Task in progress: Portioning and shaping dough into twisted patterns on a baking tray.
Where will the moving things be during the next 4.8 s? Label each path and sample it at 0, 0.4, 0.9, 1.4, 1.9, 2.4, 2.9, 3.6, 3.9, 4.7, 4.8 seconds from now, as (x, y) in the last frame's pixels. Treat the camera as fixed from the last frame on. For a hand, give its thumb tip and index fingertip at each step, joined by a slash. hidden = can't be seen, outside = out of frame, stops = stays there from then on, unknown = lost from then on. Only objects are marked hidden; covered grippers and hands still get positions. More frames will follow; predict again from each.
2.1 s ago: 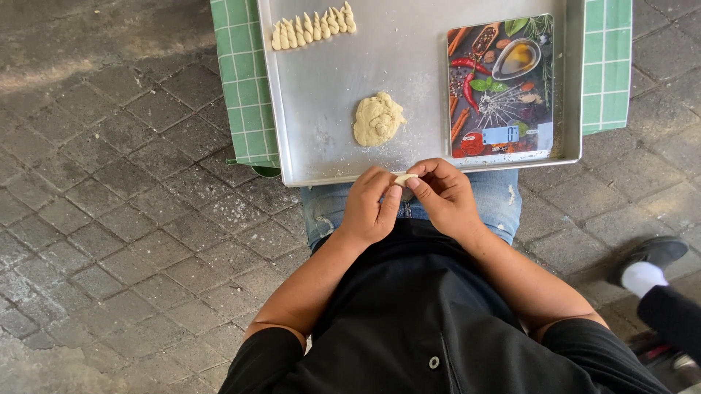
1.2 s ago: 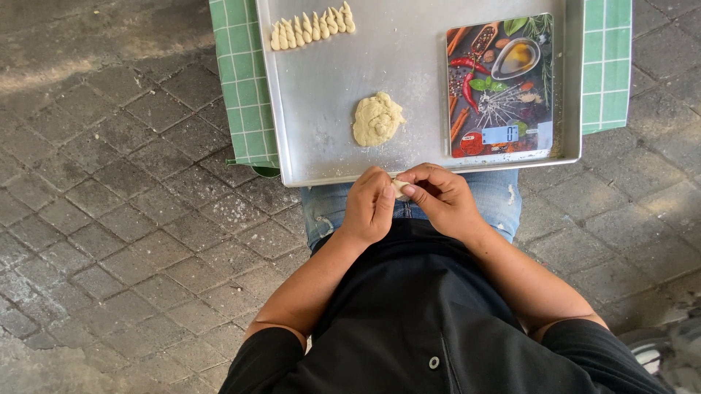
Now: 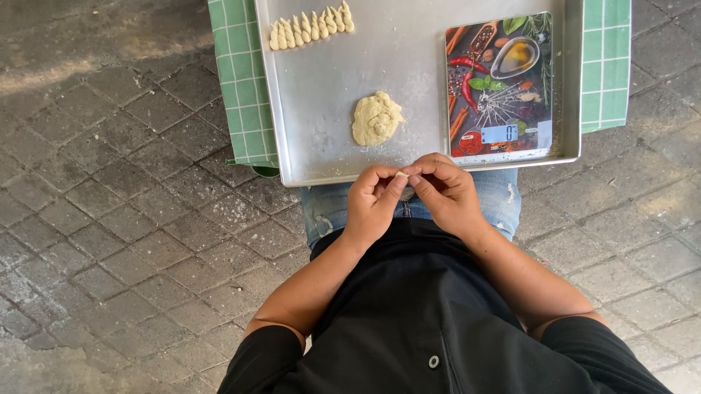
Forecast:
small piece of dough: (402, 175) (404, 177) (404, 173) (406, 174) (410, 176) (403, 179) (406, 176) (406, 176) (405, 169) (414, 182) (411, 186)
left hand: (402, 177)/(402, 172) (400, 174)/(401, 171) (401, 175)/(399, 165) (400, 174)/(400, 170) (400, 175)/(401, 174) (398, 178)/(400, 173) (402, 180)/(401, 172) (399, 179)/(395, 173) (393, 170)/(396, 167) (403, 188)/(399, 174) (412, 193)/(405, 192)
right hand: (410, 176)/(407, 173) (412, 174)/(406, 167) (410, 177)/(413, 161) (409, 180)/(412, 153) (405, 182)/(410, 157) (409, 180)/(409, 171) (409, 177)/(407, 170) (412, 183)/(418, 176) (408, 177)/(413, 173) (414, 188)/(420, 177) (413, 190)/(415, 180)

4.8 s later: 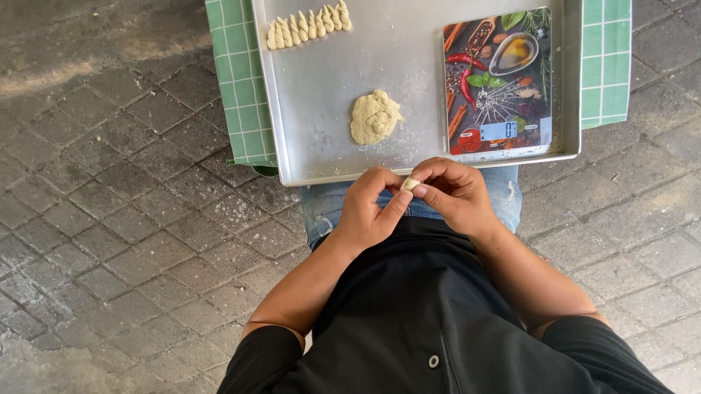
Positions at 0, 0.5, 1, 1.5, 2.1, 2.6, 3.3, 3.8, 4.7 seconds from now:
left hand: (410, 192)/(403, 191) (409, 192)/(397, 205) (406, 195)/(386, 211) (401, 189)/(386, 206) (395, 186)/(389, 205) (392, 179)/(392, 198) (397, 188)/(391, 203) stops
right hand: (412, 188)/(414, 179) (412, 191)/(407, 180) (409, 193)/(403, 185) stops

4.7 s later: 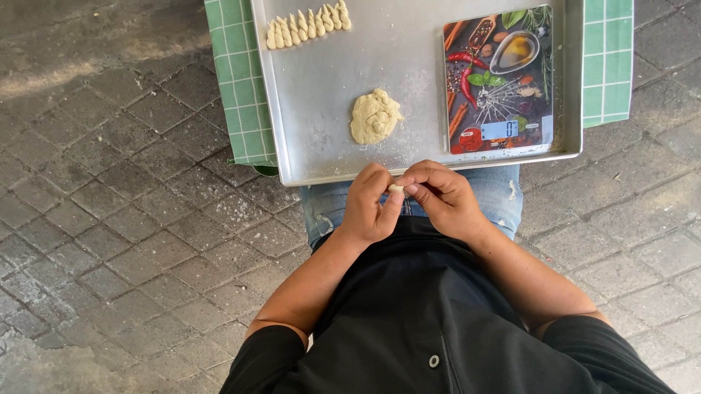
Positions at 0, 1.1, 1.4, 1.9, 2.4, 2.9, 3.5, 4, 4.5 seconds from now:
small piece of dough: (396, 189) (402, 185) (401, 188) (397, 189) (401, 187) (400, 188) (401, 179) (401, 177) (407, 175)
left hand: (400, 190)/(391, 201) (397, 186)/(392, 192) (386, 190)/(389, 200) (398, 189)/(392, 197) (391, 180)/(387, 200) (389, 181)/(391, 196) (393, 180)/(391, 190) (397, 180)/(395, 186) (403, 175)/(401, 171)
right hand: (406, 184)/(400, 184) (403, 191)/(408, 184) (406, 189)/(407, 183) (404, 187)/(400, 182) (409, 185)/(407, 166) (407, 182)/(400, 175) (402, 186)/(403, 173) (406, 181)/(405, 177) (411, 176)/(411, 173)

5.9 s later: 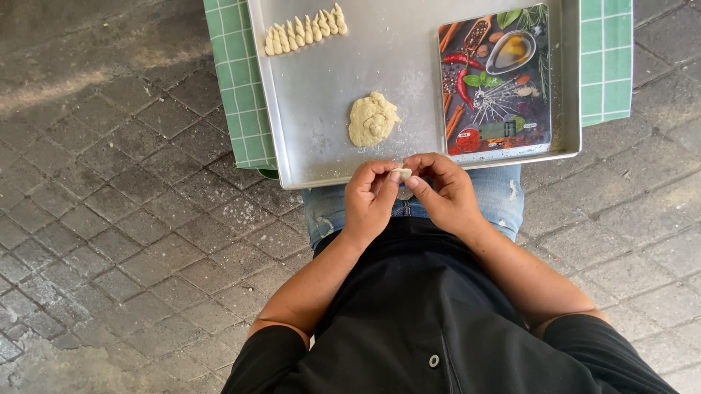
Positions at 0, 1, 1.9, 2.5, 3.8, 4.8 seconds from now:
left hand: (395, 172)/(396, 167) (392, 175)/(393, 164) (388, 170)/(384, 165) (403, 193)/(405, 181) (394, 184)/(393, 175) (399, 186)/(388, 191)

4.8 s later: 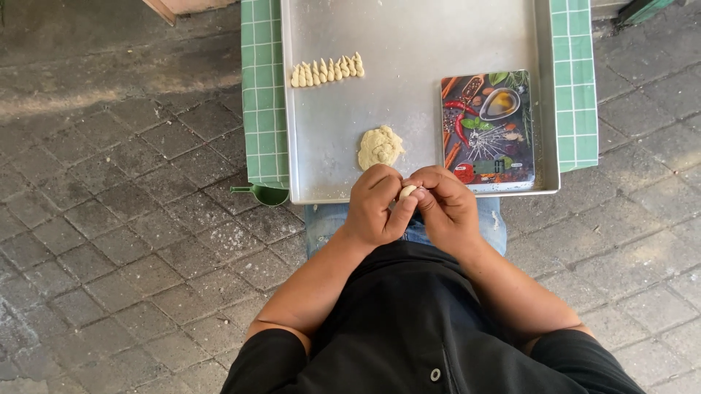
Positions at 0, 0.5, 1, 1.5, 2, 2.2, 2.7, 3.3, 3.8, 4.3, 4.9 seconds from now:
small piece of dough: (407, 192) (418, 187) (420, 162) (409, 158) (389, 168) (393, 161) (396, 148) (397, 154) (401, 154) (397, 148) (391, 148)
left hand: (413, 194)/(400, 202) (409, 189)/(407, 191) (414, 158)/(406, 169) (408, 158)/(398, 171) (391, 175)/(386, 170) (388, 158)/(393, 170) (380, 163)/(387, 160) (388, 152)/(381, 168) (394, 155)/(390, 163) (389, 150)/(386, 142) (388, 150)/(386, 145)
right hand: (414, 189)/(408, 186) (414, 199)/(418, 184) (424, 168)/(422, 147) (416, 166)/(418, 146) (402, 165)/(394, 160) (399, 168)/(401, 144) (405, 145)/(401, 142) (396, 162)/(398, 159) (409, 154)/(406, 141) (405, 152)/(402, 148) (408, 142)/(393, 145)

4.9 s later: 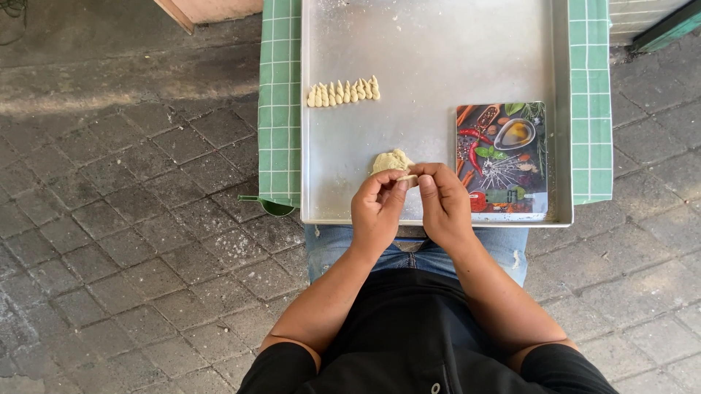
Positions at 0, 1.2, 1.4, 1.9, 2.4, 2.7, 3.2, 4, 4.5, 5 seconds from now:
small piece of dough: (407, 178) (418, 193) (417, 195) (417, 188) (420, 195) (420, 202) (420, 204) (416, 205) stops
left hand: (404, 181)/(403, 175) (414, 193)/(416, 187) (413, 194)/(415, 188) (406, 189)/(410, 186) (418, 204)/(412, 187) (411, 202)/(408, 190) (417, 203)/(413, 207) (402, 207)/(403, 217) (411, 208)/(404, 225) (406, 205)/(406, 225)
right hand: (425, 174)/(409, 175) (421, 189)/(421, 186) (422, 199)/(423, 194) (420, 199)/(422, 198) (416, 200)/(424, 191) (414, 208)/(420, 196) (423, 207)/(421, 201) (422, 206)/(420, 197) (421, 211)/(419, 204) (421, 207)/(413, 204)

